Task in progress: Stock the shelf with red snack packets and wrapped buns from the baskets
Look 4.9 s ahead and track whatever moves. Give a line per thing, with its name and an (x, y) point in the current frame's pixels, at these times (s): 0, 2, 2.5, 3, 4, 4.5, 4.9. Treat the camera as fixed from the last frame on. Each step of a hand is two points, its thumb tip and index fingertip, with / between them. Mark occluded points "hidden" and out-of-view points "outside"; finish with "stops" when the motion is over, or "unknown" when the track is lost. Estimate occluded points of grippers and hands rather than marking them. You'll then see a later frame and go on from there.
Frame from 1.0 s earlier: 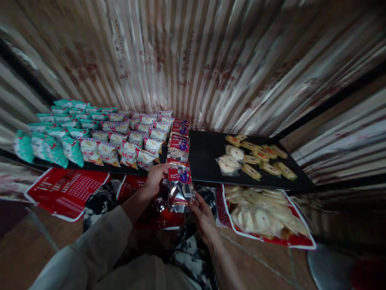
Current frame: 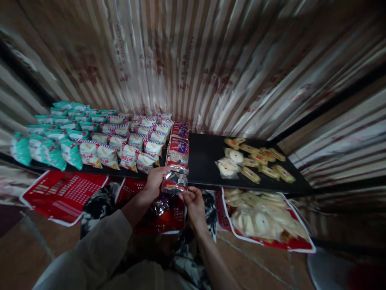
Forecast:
red and silver snack packet: hidden hidden (150, 205) (148, 212) (195, 150) (183, 133) (182, 130)

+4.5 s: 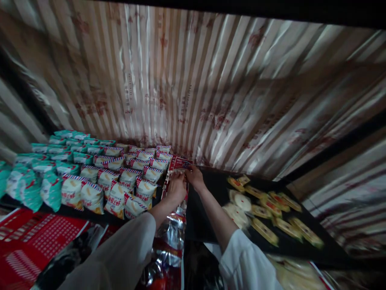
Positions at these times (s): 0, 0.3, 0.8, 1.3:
right hand: (188, 170)/(186, 166) (185, 165)/(186, 161) (177, 161)/(176, 157) (174, 162)/(171, 161)

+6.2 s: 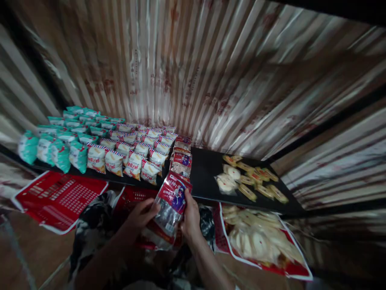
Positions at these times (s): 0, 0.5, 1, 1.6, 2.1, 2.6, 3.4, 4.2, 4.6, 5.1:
red and silver snack packet: (168, 209) (190, 173) (185, 151) (183, 149) stops
left hand: (162, 207)/(161, 209) (187, 183)/(179, 171) (184, 161)/(182, 156) (182, 160)/(182, 155) (183, 173)/(186, 164) (184, 176)/(186, 169) (172, 186)/(179, 184) (126, 224)/(127, 227) (127, 213)/(126, 216) (129, 204)/(132, 208)

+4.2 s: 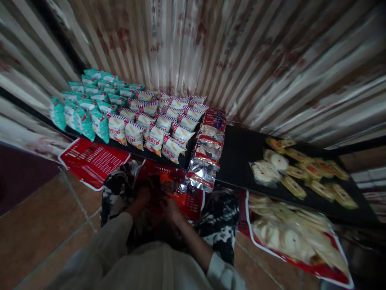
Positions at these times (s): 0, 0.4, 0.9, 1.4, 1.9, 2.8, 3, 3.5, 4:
red and silver snack packet: (156, 193) (158, 191) (160, 198) (166, 211) (185, 218) (178, 209) (204, 206) (217, 216) (222, 192)
left hand: (148, 193)/(149, 195) (148, 186)/(148, 187) (150, 182)/(154, 185) (156, 185)/(159, 190) (159, 197)/(149, 210) (159, 200)/(168, 200) (195, 246)/(209, 239) (206, 242)/(214, 233) (206, 188)/(208, 179)
right hand: (162, 202)/(156, 200) (166, 202)/(161, 199) (162, 206)/(165, 187) (182, 209)/(176, 204) (205, 209)/(206, 207) (231, 217)/(215, 203) (244, 231)/(204, 200) (224, 201)/(215, 206) (239, 178)/(234, 173)

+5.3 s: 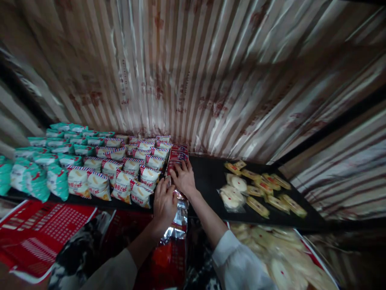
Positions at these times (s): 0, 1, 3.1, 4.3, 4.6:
red and silver snack packet: (177, 171) (177, 171) (174, 182) stops
red and silver snack packet: hidden hidden (139, 255) (151, 288) (161, 258)
left hand: (173, 194)/(177, 187) (172, 196)/(178, 187) (131, 253)/(139, 243) outside/(139, 273) (147, 266)/(151, 249)
right hand: (172, 170)/(174, 163) (170, 171)/(173, 164) (145, 258)/(143, 255) (178, 249)/(177, 240) (182, 259)/(180, 244)

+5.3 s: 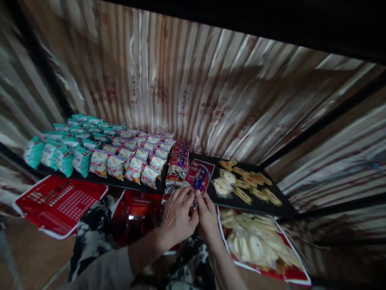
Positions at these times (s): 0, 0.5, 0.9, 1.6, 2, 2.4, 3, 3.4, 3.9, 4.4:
red and silver snack packet: (172, 190) (172, 190) (172, 190) (172, 190) (172, 190) (172, 190) (172, 190) (172, 190) (176, 195) (182, 194)
red and silver snack packet: (197, 184) (198, 190) (188, 182) (203, 187) (203, 179) (187, 155) (186, 149) (186, 169) (180, 174) (203, 203)
left hand: (196, 210)/(201, 193) (179, 206)/(176, 200) (184, 195)/(180, 195) (178, 189)/(181, 175) (185, 185)/(185, 173) (186, 186)/(186, 175) (185, 186)/(185, 174) (170, 190)/(167, 179) (162, 184)/(166, 183) (175, 190)/(178, 177)
right hand: (196, 191)/(192, 189) (204, 189)/(204, 191) (192, 181)/(193, 181) (208, 185)/(209, 184) (208, 176)/(209, 176) (192, 153)/(192, 153) (189, 147)/(190, 145) (189, 170)/(193, 163) (184, 175)/(192, 166) (209, 202)/(212, 196)

